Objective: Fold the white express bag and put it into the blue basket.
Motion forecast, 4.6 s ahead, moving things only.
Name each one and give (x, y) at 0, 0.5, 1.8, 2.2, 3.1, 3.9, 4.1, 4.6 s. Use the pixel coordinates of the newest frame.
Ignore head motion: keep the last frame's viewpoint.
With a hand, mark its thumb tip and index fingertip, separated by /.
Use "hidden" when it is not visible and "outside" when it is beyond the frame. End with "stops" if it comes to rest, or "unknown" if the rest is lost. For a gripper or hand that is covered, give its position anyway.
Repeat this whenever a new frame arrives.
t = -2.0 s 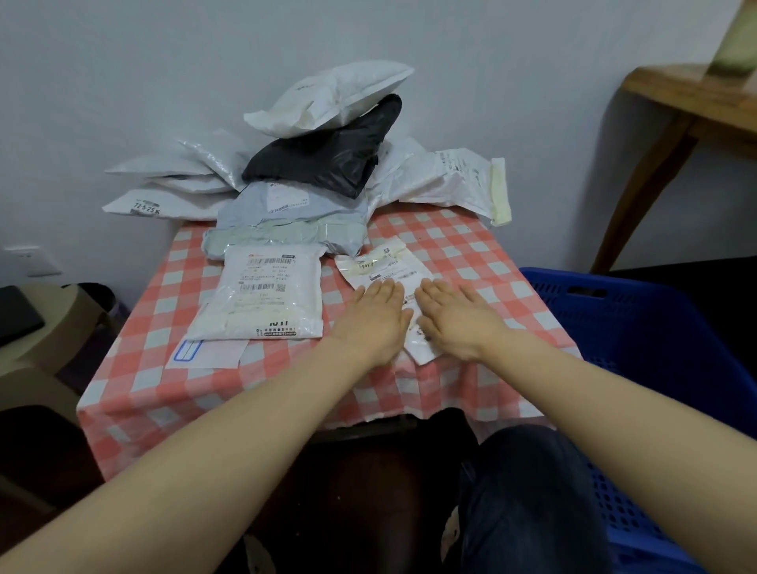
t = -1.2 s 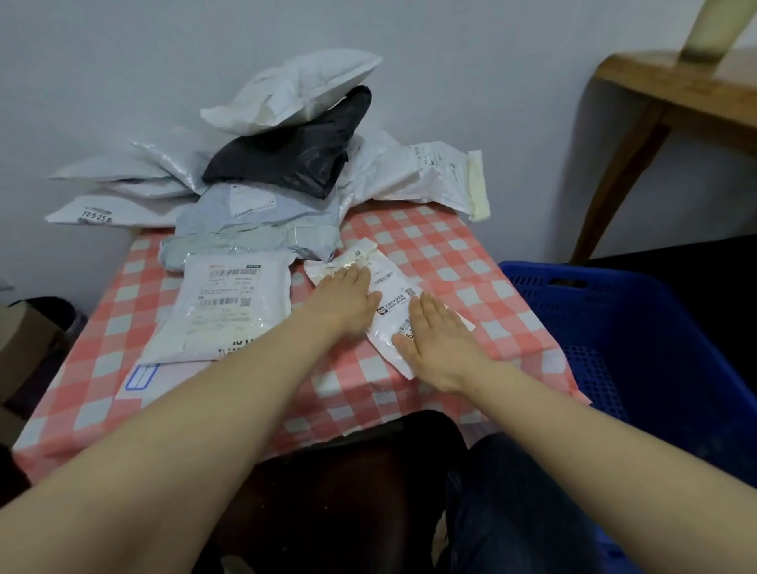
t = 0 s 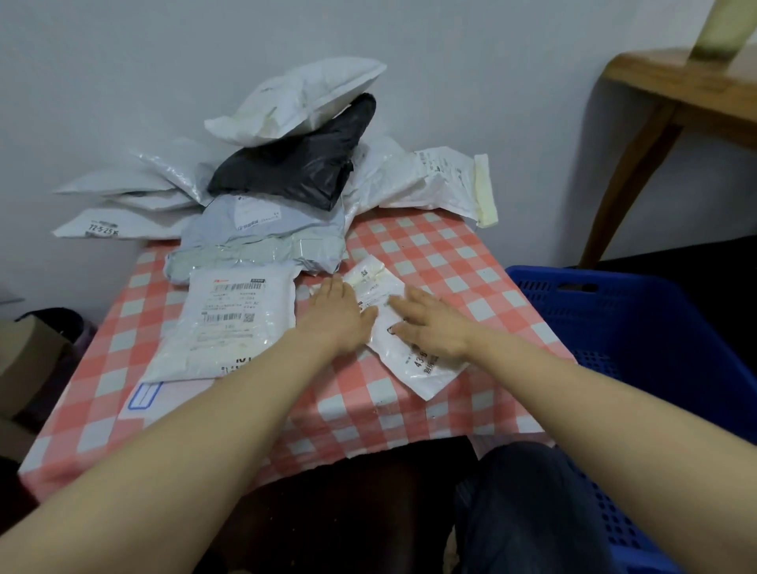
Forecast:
small flat white express bag: (389, 323) (423, 294) (592, 467) (589, 457) (614, 507) hidden hidden hidden
puffy white express bag with barcode label: (229, 321) (229, 321) (229, 321) (229, 321) (229, 321) (240, 320) (251, 315) (311, 309)
left hand: (375, 304)/(345, 275) (426, 302)/(379, 255) (618, 393)/(630, 393) (608, 390)/(614, 389) (533, 302)/(528, 293) (204, 303)/(191, 309) (226, 306)/(215, 295) (295, 275)/(292, 265)
right hand: (395, 323)/(395, 288) (437, 303)/(447, 300) (608, 456)/(609, 459) (594, 470)/(596, 475) (577, 288)/(579, 301) (257, 301)/(273, 298) (278, 308)/(283, 283) (336, 283)/(346, 264)

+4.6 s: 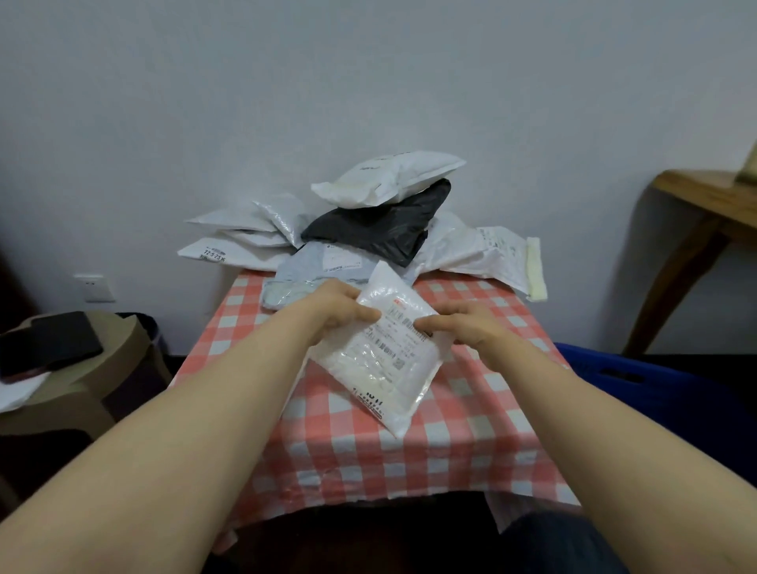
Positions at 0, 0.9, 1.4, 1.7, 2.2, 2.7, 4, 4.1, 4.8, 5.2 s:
puffy white express bag with barcode label: (384, 348) (398, 359) (409, 373) (404, 372) (406, 375) (405, 364) (399, 335) (397, 330) (394, 369) (394, 385)
left hand: (380, 316)/(375, 308) (355, 338)/(368, 319) (390, 359)/(392, 358) (403, 358)/(390, 374) (400, 376)/(386, 377) (384, 357)/(392, 356) (390, 342)/(382, 344) (384, 334)/(376, 338) (375, 350)/(376, 350) (393, 407)/(394, 354)
right hand: (414, 328)/(419, 315) (437, 365)/(457, 369) (422, 366)/(414, 361) (411, 363)/(402, 346) (414, 379)/(410, 358) (410, 365)/(415, 345) (403, 343)/(404, 335) (402, 347)/(405, 338) (410, 362)/(424, 361) (447, 392)/(445, 351)

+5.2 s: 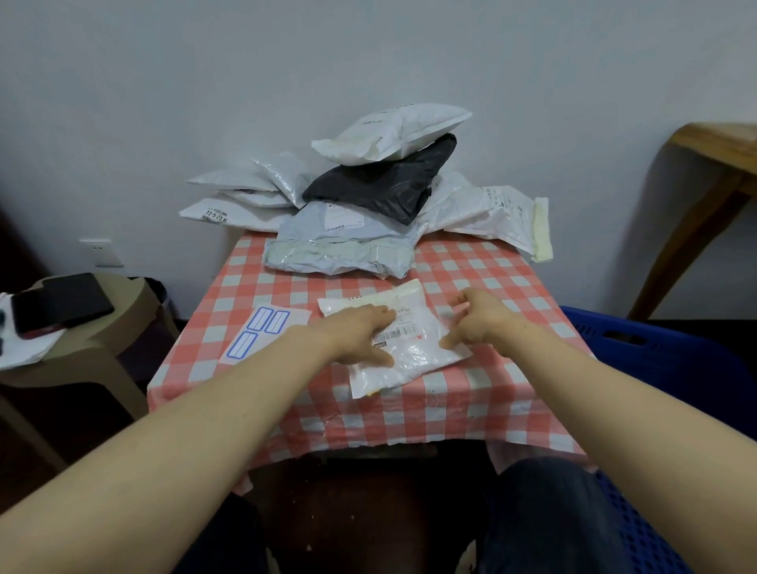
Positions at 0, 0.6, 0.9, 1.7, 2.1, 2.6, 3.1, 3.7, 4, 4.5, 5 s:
puffy white express bag with barcode label: (393, 336) (392, 335) (391, 335) (390, 332) (397, 306) (394, 297) (391, 291) (386, 272) (387, 283) (388, 296) (398, 330)
left hand: (393, 359)/(394, 310) (391, 337)/(383, 343) (388, 337)/(394, 322) (390, 319)/(361, 326) (394, 298)/(367, 314) (381, 293)/(377, 297) (372, 282)/(358, 292) (378, 292)/(352, 290) (354, 291)/(331, 286) (381, 290)/(372, 254) (423, 344)/(402, 287)
right hand: (446, 346)/(445, 307) (405, 335)/(396, 327) (407, 339)/(399, 326) (416, 304)/(420, 309) (414, 304)/(407, 301) (399, 294)/(397, 290) (413, 295)/(412, 288) (395, 289)/(388, 281) (409, 302)/(424, 287) (413, 276)/(399, 291) (458, 330)/(459, 318)

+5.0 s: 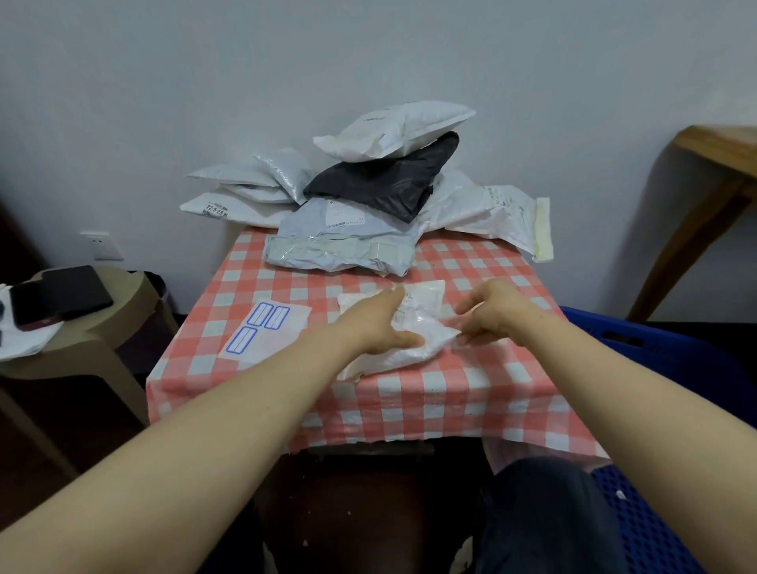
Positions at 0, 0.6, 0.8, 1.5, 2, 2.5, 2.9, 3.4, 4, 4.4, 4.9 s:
left hand: (423, 342)/(402, 285) (407, 347)/(384, 330) (409, 356)/(389, 327) (402, 343)/(389, 315) (397, 343)/(395, 309) (390, 312)/(385, 294) (386, 314)/(376, 287) (392, 320)/(381, 291) (391, 320)/(382, 299) (388, 302)/(373, 281) (388, 310)/(368, 289)
right hand: (458, 329)/(458, 317) (428, 338)/(422, 313) (420, 353)/(424, 327) (411, 331)/(404, 314) (407, 340)/(400, 313) (403, 305)/(403, 281) (393, 315)/(399, 295) (396, 316)/(397, 297) (396, 317)/(396, 305) (405, 282)/(409, 274) (398, 306)/(404, 293)

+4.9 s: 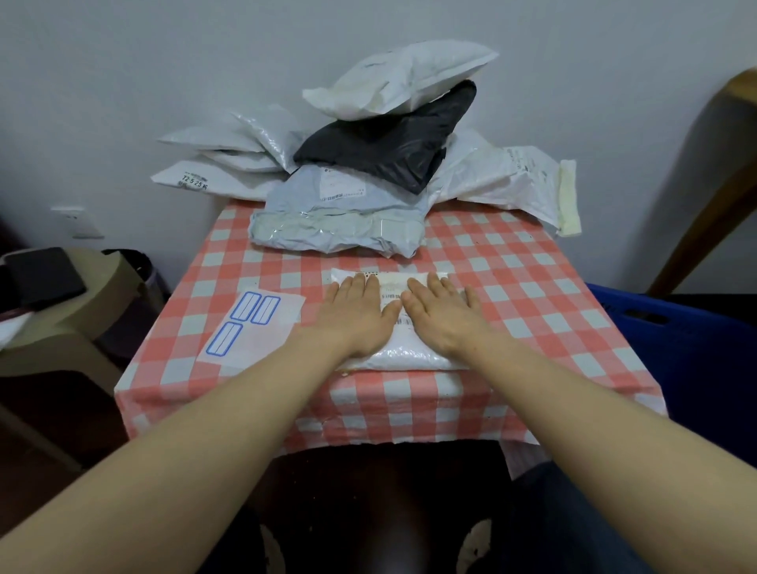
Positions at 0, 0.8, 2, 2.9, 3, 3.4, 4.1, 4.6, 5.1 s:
puffy white express bag with barcode label: (395, 321) (383, 334) (413, 316) (409, 316) (409, 314) stops
left hand: (394, 299)/(370, 274) (375, 319)/(356, 282) (382, 326)/(377, 291) (381, 314)/(371, 295) (390, 300)/(385, 265) (394, 307)/(392, 277) (393, 300)/(394, 288) (401, 291)/(398, 280) (389, 295)/(386, 265)
right hand: (406, 294)/(412, 277) (392, 324)/(395, 292) (388, 329)/(388, 288) (412, 302)/(403, 280) (420, 297)/(416, 269) (408, 308)/(411, 281) (408, 295)/(397, 312) (408, 287)/(405, 280) (403, 292)/(405, 266)

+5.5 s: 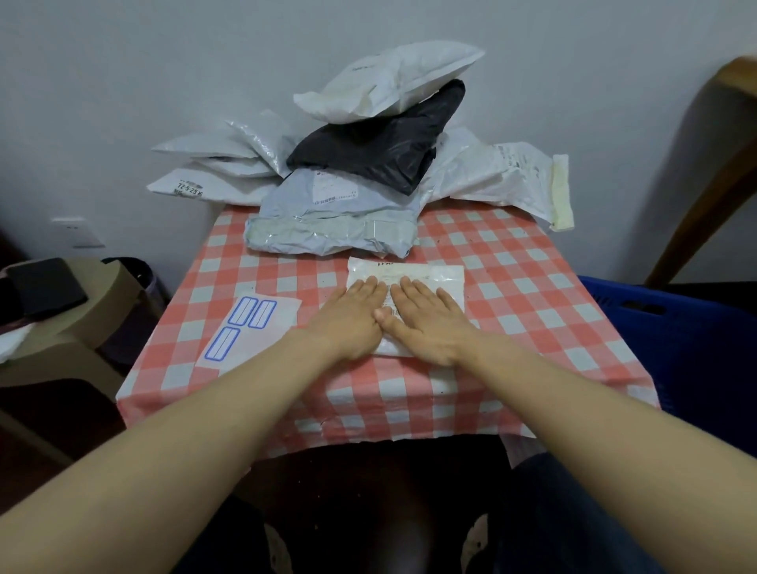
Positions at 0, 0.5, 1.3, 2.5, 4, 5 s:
left hand: (385, 307)/(383, 276) (391, 333)/(382, 288) (386, 327)/(384, 311) (389, 311)/(381, 295) (385, 290)/(377, 263) (401, 288)/(391, 262)
right hand: (378, 313)/(392, 284) (397, 334)/(408, 308) (413, 340)/(423, 323) (407, 311)/(409, 305) (391, 271)/(394, 256) (415, 281)/(420, 275)

